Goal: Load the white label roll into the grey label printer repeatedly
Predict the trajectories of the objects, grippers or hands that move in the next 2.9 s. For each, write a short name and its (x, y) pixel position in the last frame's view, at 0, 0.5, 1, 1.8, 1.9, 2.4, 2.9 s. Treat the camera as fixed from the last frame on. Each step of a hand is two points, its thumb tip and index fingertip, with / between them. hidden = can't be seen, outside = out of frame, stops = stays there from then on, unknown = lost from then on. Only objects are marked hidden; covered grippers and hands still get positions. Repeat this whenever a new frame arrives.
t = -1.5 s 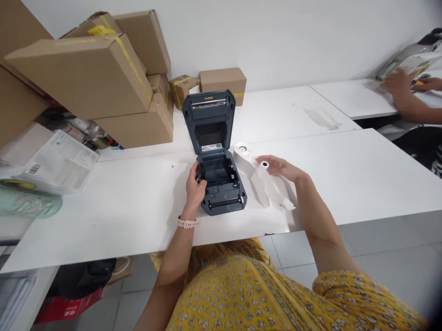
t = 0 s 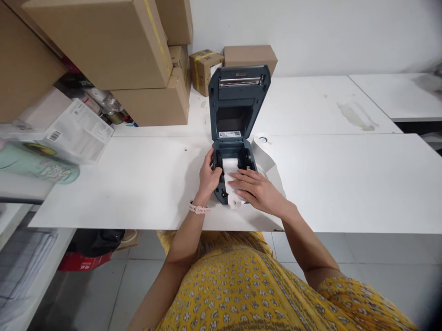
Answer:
left hand: (219, 169)/(214, 148) (223, 165)/(214, 146) (225, 165)/(214, 146) (227, 165)/(214, 147) (227, 165)/(214, 147) (230, 168)/(213, 152) (238, 200)/(212, 177)
right hand: (237, 192)/(227, 185) (238, 193)/(228, 189) (242, 194)/(229, 190) (244, 205)/(232, 198) (244, 207)/(232, 201) (245, 211)/(234, 203) (277, 39)/(253, 49)

